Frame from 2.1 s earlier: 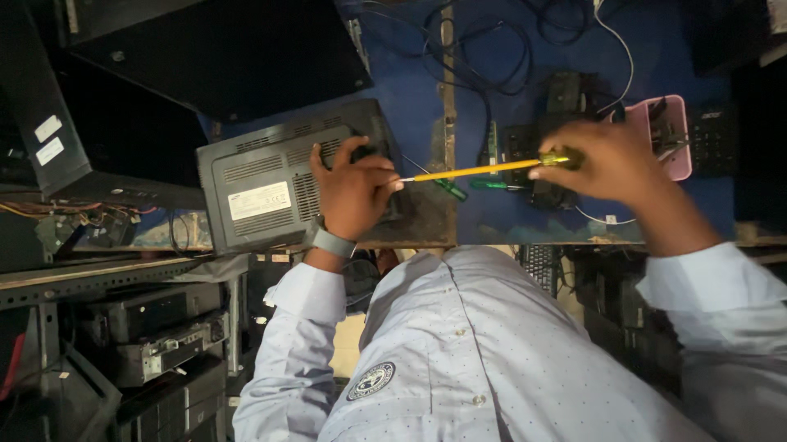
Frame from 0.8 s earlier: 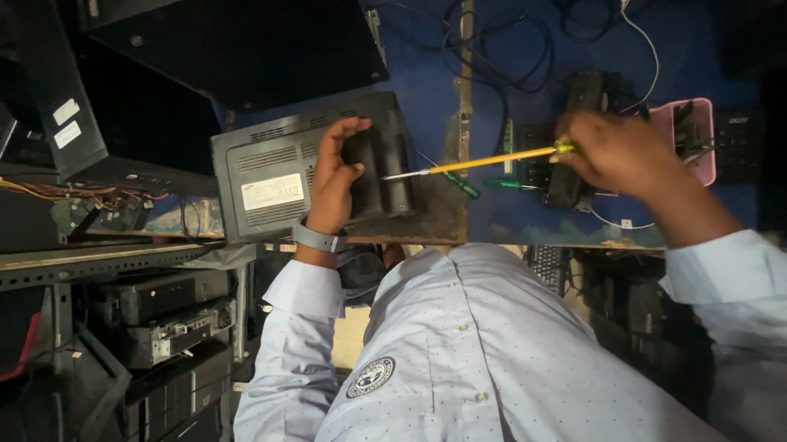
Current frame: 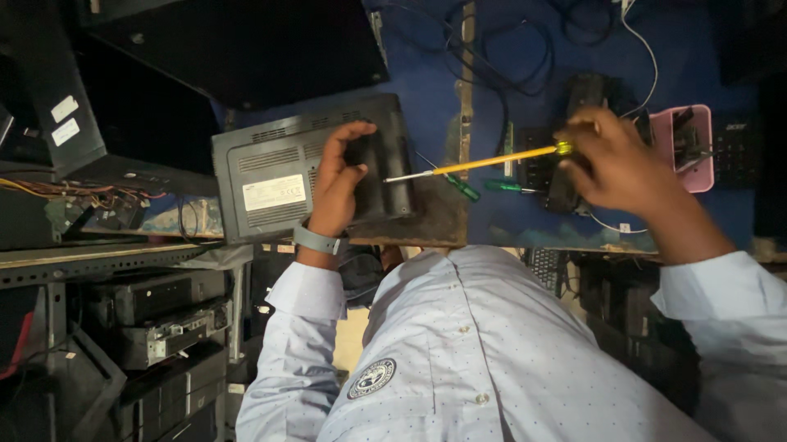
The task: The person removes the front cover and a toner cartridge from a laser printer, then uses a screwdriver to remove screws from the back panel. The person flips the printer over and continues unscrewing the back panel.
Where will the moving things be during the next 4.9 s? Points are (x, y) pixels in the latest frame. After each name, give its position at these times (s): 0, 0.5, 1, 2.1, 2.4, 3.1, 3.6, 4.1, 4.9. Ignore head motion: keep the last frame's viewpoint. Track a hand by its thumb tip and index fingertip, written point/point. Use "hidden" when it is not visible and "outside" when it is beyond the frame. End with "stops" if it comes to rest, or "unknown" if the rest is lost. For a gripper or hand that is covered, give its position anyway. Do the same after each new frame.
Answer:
left hand: (360, 172)/(364, 126) (362, 169)/(367, 128) (361, 169)/(369, 130) (370, 172)/(376, 139) (371, 172)/(376, 140) (372, 173)/(380, 144) (381, 186)/(384, 169) (394, 189)/(389, 179) (390, 182)/(389, 172)
right hand: (569, 167)/(568, 136) (574, 168)/(574, 140) (576, 158)/(581, 142) (582, 162)/(583, 149) (558, 152)/(586, 141) (579, 167)/(574, 139) (581, 161)/(576, 140) (587, 165)/(584, 151) (583, 174)/(576, 157)

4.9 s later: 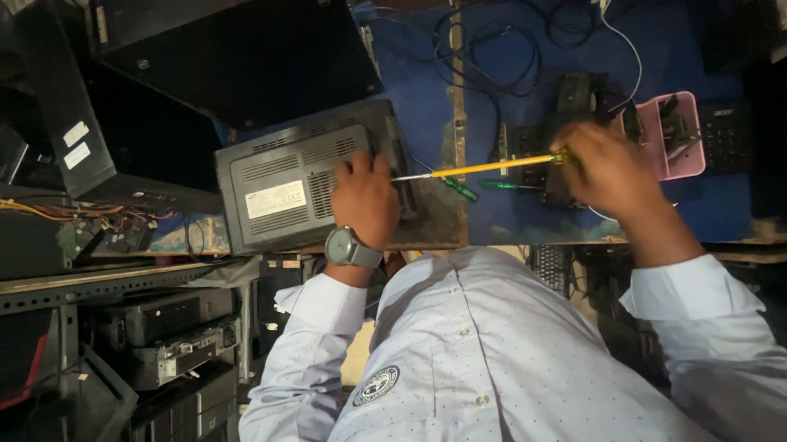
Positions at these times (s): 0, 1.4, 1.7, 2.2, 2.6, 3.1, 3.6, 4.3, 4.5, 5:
long yellow screwdriver: (487, 167) (468, 178) (450, 176) (431, 166) (424, 162) (317, 175) (305, 202) stops
vented printer back panel with label: (305, 184) (305, 184) (305, 184) (305, 184) (305, 184) (305, 184) (313, 192) (314, 194) (313, 192) (319, 200)
small silver screw: hidden (341, 175) (252, 167) (138, 35) (130, 10) (112, 9) stops
left hand: (383, 183)/(382, 173) (344, 180)/(340, 167) (260, 172)/(256, 160) (139, 33)/(136, 29) (133, 11)/(132, 6) (162, 129)/(152, 118) (232, 204)/(208, 168) (231, 205)/(209, 168) (231, 197)/(210, 160) (327, 152)/(346, 135)
right hand: (570, 164)/(562, 148) (507, 229)/(506, 214) (492, 224)/(493, 208) (483, 209)/(480, 191) (474, 202)/(479, 183) (372, 176)/(377, 164) (334, 184)/(353, 162) (340, 200)/(359, 161) (341, 209)/(355, 162) (324, 231)/(360, 184)

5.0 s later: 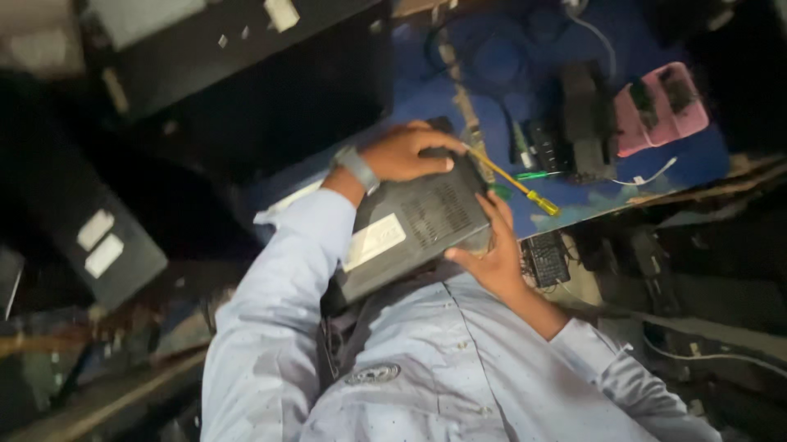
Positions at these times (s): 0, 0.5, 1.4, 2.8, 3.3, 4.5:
vented printer back panel with label: (408, 223) (411, 225) (397, 215) (412, 199) (321, 237) (380, 226)
left hand: (447, 166)/(458, 147) (460, 167)/(452, 161) (484, 245)/(479, 171) (456, 258)/(438, 145) (364, 321)/(333, 209) (335, 312)/(318, 288)
right hand: (445, 251)/(478, 194) (444, 249)/(476, 196) (483, 235)/(483, 193) (462, 181)/(454, 152) (470, 182)/(461, 161) (442, 241)/(421, 167)

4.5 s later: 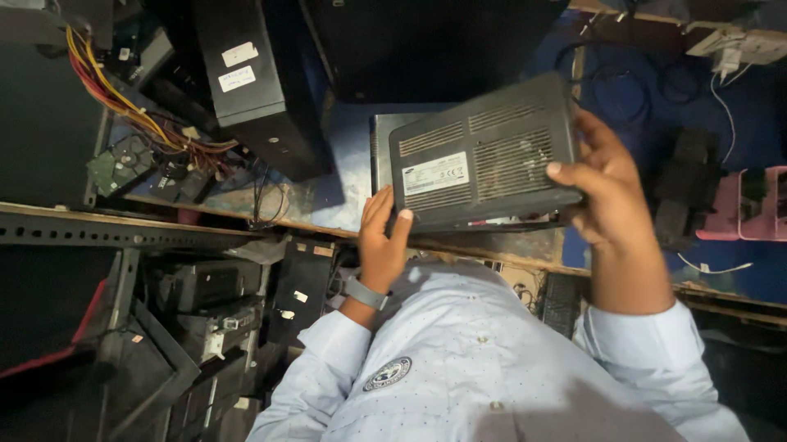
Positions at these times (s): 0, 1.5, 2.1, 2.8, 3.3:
vented printer back panel with label: (480, 157) (468, 172) (487, 171) (465, 171) (447, 177)
left hand: (407, 213)/(398, 188) (401, 225)/(400, 227) (410, 225)/(401, 222) (377, 214)/(389, 217) (383, 237)/(384, 239)
right hand: (558, 170)/(559, 108) (542, 176)/(562, 106) (575, 173)/(569, 123) (547, 178)/(555, 106) (518, 206)/(513, 112)

